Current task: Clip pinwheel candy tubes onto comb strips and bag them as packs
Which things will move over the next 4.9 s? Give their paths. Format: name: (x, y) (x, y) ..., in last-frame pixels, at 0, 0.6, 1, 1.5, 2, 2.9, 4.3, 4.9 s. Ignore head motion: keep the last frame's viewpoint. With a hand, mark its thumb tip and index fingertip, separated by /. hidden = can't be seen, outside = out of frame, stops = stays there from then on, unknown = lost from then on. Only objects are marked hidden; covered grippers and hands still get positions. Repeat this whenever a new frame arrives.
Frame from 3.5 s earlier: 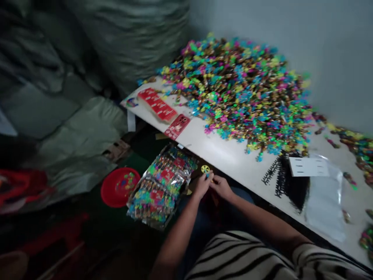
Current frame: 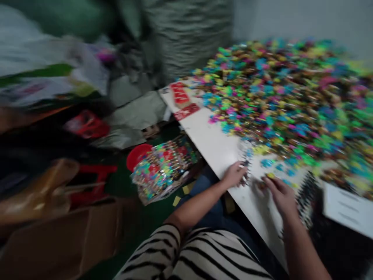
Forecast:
black comb strip: (246, 163) (269, 163) (271, 162) (272, 170) (284, 174) (289, 172) (272, 176) (255, 167)
blue pinwheel candy tube with yellow cap: (267, 179) (279, 183) (282, 187) (272, 191) (279, 199) (275, 193) (270, 201) (260, 198)
blue pinwheel candy tube with yellow cap: hidden hidden hidden hidden hidden (261, 177) (259, 195) (247, 193)
left hand: (250, 169)/(249, 168) (279, 180)/(268, 170) (273, 176)/(268, 169) (274, 181)/(268, 172) (270, 172)/(270, 173) (263, 185)/(264, 181) (256, 197)/(263, 195) (244, 191)/(252, 191)
right hand: (262, 178)/(261, 174) (278, 188)/(274, 182) (282, 191)/(278, 188) (273, 195)/(266, 187) (276, 202)/(273, 193) (274, 198)/(270, 190) (269, 205)/(265, 195) (260, 202)/(258, 190)

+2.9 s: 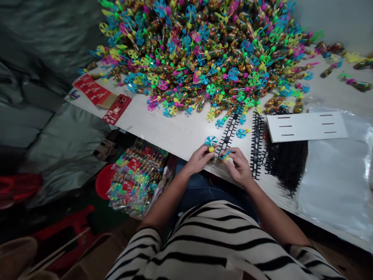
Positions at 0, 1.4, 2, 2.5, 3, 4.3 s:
black comb strip: (230, 130) (223, 140) (207, 140) (204, 133) (204, 133) (207, 131)
blue pinwheel candy tube with yellow cap: (225, 156) (228, 165) (217, 168) (212, 151) stops
blue pinwheel candy tube with yellow cap: (211, 148) (220, 163) (209, 168) (204, 153) stops
left hand: (215, 154)/(217, 150) (216, 166)/(222, 161) (205, 168)/(211, 164) (191, 144)/(194, 136) (203, 98)/(203, 95) (205, 151)/(210, 143)
right hand: (226, 161)/(221, 157) (227, 168)/(221, 162) (218, 171)/(211, 163) (234, 134)/(228, 131) (248, 99)/(247, 95) (212, 149)/(210, 147)

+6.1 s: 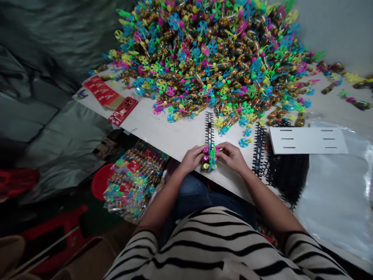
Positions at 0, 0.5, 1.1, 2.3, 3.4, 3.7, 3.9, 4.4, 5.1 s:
blue pinwheel candy tube with green cap: hidden hidden hidden (224, 140) (213, 145) (213, 144) (225, 144) (222, 138) hidden
left hand: (204, 153)/(210, 147) (204, 152)/(209, 146) (198, 146)/(203, 137) unknown
right hand: (215, 153)/(213, 150) (213, 150)/(213, 147) (248, 114)/(244, 115) (224, 144)/(222, 140) (213, 149)/(208, 144) (216, 148)/(212, 142) (225, 150)/(224, 150) (231, 136)/(227, 131) (245, 138)/(246, 137)

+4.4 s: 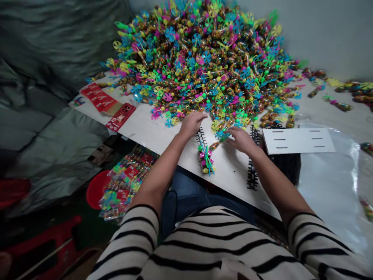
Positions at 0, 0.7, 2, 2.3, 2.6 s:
pinwheel candy tube with blue top: hidden (239, 139) (214, 146) (210, 151) (210, 152)
left hand: (202, 120)/(207, 119) (211, 115)/(217, 116) (195, 144)/(199, 148) (202, 144)/(203, 151) (202, 146)/(204, 150)
right hand: (228, 139)/(224, 134) (240, 140)/(242, 139) (213, 150)/(211, 150) (209, 154)/(208, 155) (208, 155)/(208, 156)

